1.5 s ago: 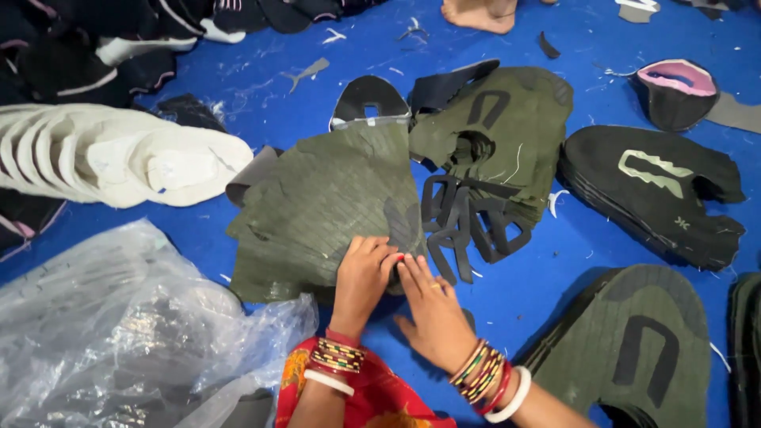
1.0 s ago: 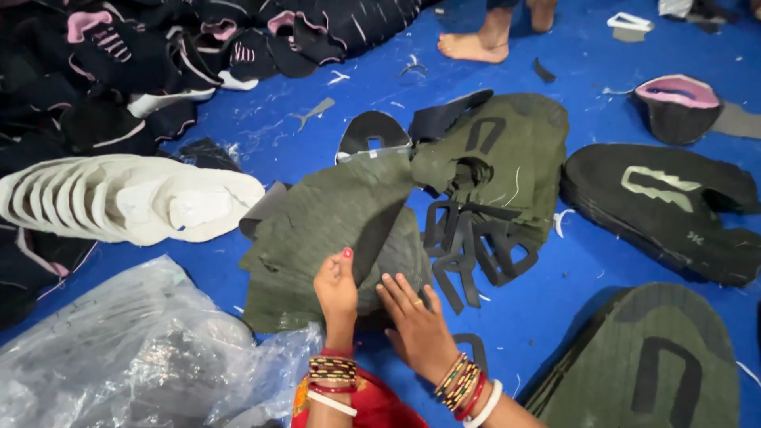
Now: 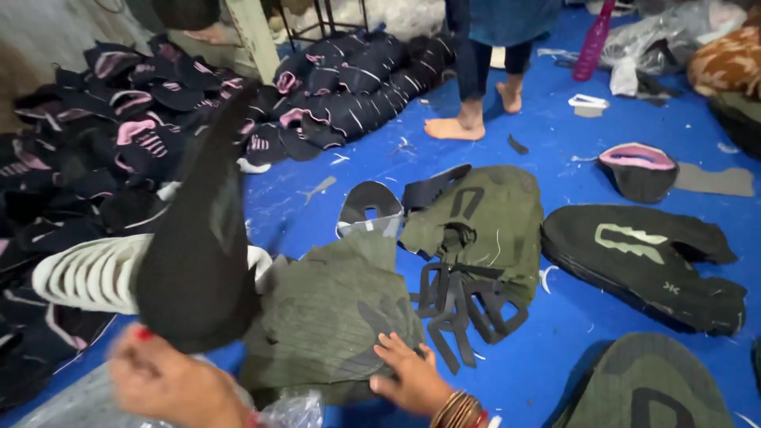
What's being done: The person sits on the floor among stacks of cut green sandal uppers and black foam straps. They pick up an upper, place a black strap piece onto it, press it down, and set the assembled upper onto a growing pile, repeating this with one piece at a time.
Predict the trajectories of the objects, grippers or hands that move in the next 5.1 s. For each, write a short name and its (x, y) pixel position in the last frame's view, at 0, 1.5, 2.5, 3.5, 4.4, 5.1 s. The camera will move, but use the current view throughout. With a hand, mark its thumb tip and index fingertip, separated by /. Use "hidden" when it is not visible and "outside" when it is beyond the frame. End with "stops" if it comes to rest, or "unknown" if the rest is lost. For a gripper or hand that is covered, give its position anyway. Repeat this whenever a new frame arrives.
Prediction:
green shoe upper with grey toe: (200, 244) (615, 361) hidden outside outside outside
green shoe upper with black reverse: hidden (455, 397) (313, 323) (320, 310) stops
left hand: (149, 334)/(153, 325) (352, 414)/(347, 393) (409, 364)/(402, 342) outside outside/(582, 416) (447, 415)/(439, 406)
right hand: (382, 376)/(380, 345) (713, 418)/outside unknown

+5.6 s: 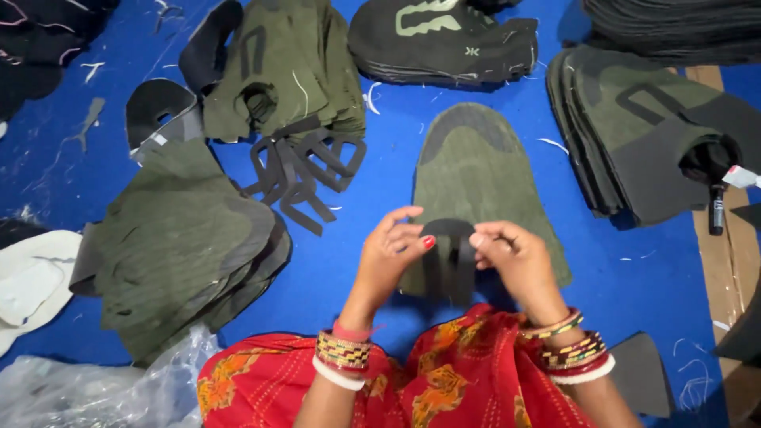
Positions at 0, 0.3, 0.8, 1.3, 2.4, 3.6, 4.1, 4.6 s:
green shoe upper with black reverse: (184, 244) (184, 244) (184, 244) (184, 244) (210, 239) hidden (329, 249) (500, 249)
black U-shaped foam strap: (449, 252) (487, 206) (484, 186) (491, 187) (497, 192) stops
left hand: (425, 241)/(423, 219) (465, 194)/(462, 182) (466, 176)/(463, 165) (480, 201)/(478, 167) (287, 249)/(255, 223) unknown
right hand: (476, 240)/(474, 234) (508, 187)/(508, 177) (504, 170)/(503, 162) (504, 183)/(499, 163) (425, 347)/(396, 306) unknown

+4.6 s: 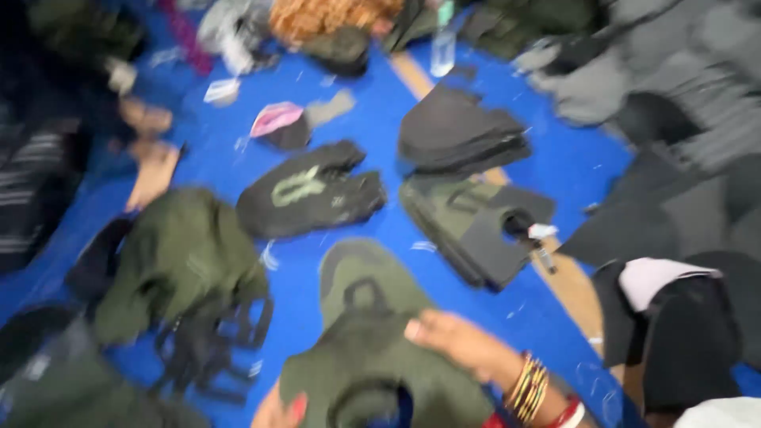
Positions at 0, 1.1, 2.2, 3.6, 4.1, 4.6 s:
green shoe upper with black reverse: (375, 369) (360, 313) stops
black U-shaped foam strap: hidden hidden (232, 414) hidden hidden (366, 366)
small bunch of black foam straps: hidden hidden (236, 418) outside stops
right hand: (410, 331)/(416, 318) (465, 302)/(464, 286) (405, 351)/(397, 335) unknown

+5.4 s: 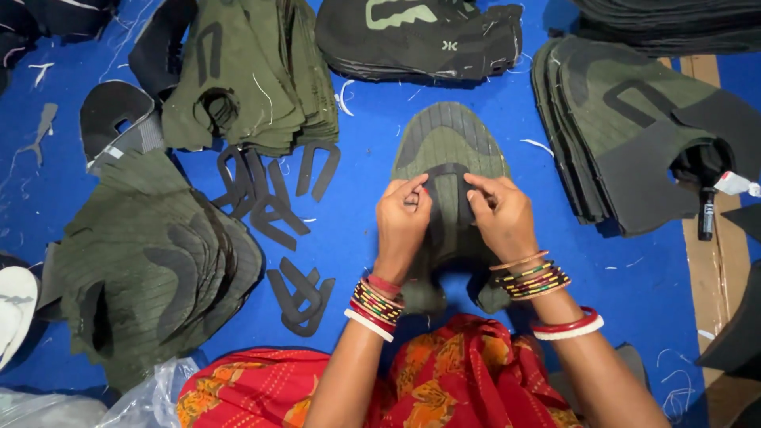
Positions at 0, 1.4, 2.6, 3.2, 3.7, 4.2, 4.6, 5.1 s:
ribbed green shoe upper: (137, 262) (137, 262) (158, 300) (145, 326) (130, 335) (127, 328) (152, 298) (186, 289)
black U-shaped foam strap: (448, 193) (449, 204) (375, 275) stops
left hand: (424, 190)/(426, 176) (446, 228)/(445, 187) (204, 313)/(194, 310) (141, 348)/(142, 343) outside (69, 404)/(69, 400) (76, 422)/(65, 427) outside
right hand: (472, 193)/(467, 177) (448, 229)/(460, 183) (323, 361)/(307, 342) (248, 369)/(192, 351) (284, 363)/(233, 349) (246, 365)/(237, 350) (253, 397)/(224, 321) (236, 321)/(227, 317)

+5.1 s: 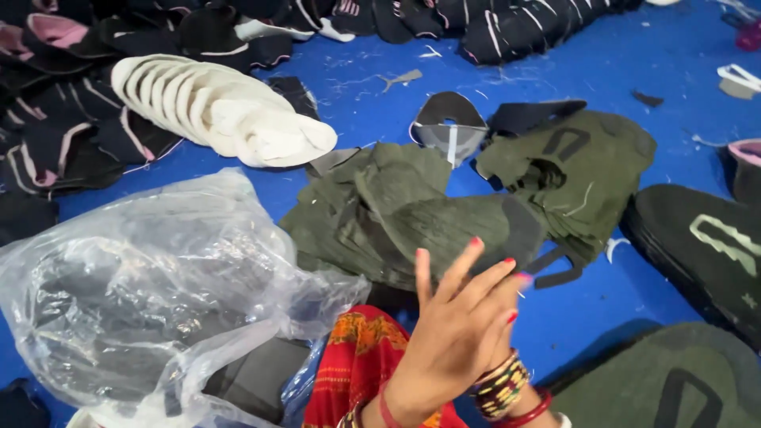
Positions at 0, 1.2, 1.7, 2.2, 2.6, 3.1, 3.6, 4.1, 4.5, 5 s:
ribbed green shoe upper: (452, 226) (754, 374) (734, 418) (660, 408) (661, 415) stops
black U-shaped foam strap: hidden hidden hidden (495, 333) (500, 325) (497, 328) (631, 423) outside outside outside
small bunch of black foam straps: (481, 324) (481, 324) (481, 324) (481, 324) (493, 316) (492, 324) (603, 408) (555, 397) (527, 351) (527, 351)
left hand: (506, 304)/(514, 280) (665, 389)/(671, 332) (701, 389)/(707, 327) (627, 387)/(626, 359) (488, 337)/(492, 322) (486, 345)/(473, 332) (555, 397)/(544, 389) (541, 357)/(541, 357) outside/(627, 394) (520, 338)/(525, 304)
right hand: (476, 283)/(472, 274) outside outside outside outside outside outside/(644, 416) outside outside outside

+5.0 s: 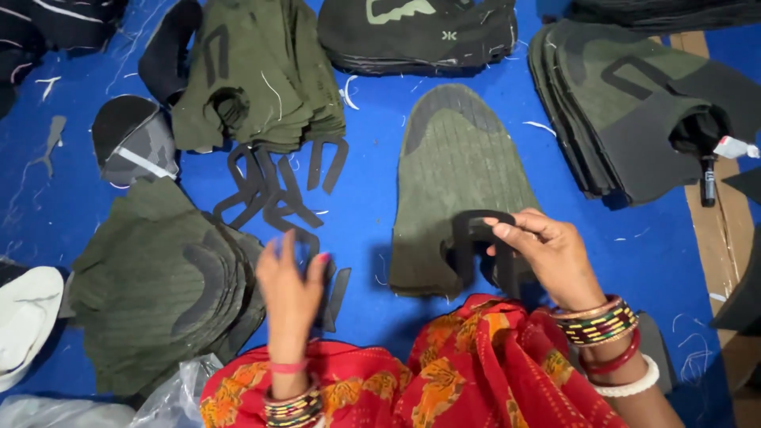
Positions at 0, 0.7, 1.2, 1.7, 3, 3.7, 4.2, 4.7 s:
black U-shaped foam strap: (484, 244) (475, 147) (474, 164) (473, 166) (480, 157) hidden hidden hidden
left hand: (323, 261)/(299, 238) (458, 161)/(450, 127) (454, 166)/(450, 148) (454, 164)/(451, 150) (388, 219)/(385, 203) unknown
right hand: (500, 232)/(491, 230) (504, 154)/(503, 143) (490, 153)/(493, 139) (489, 154)/(487, 142) (523, 163)/(523, 140) outside outside outside

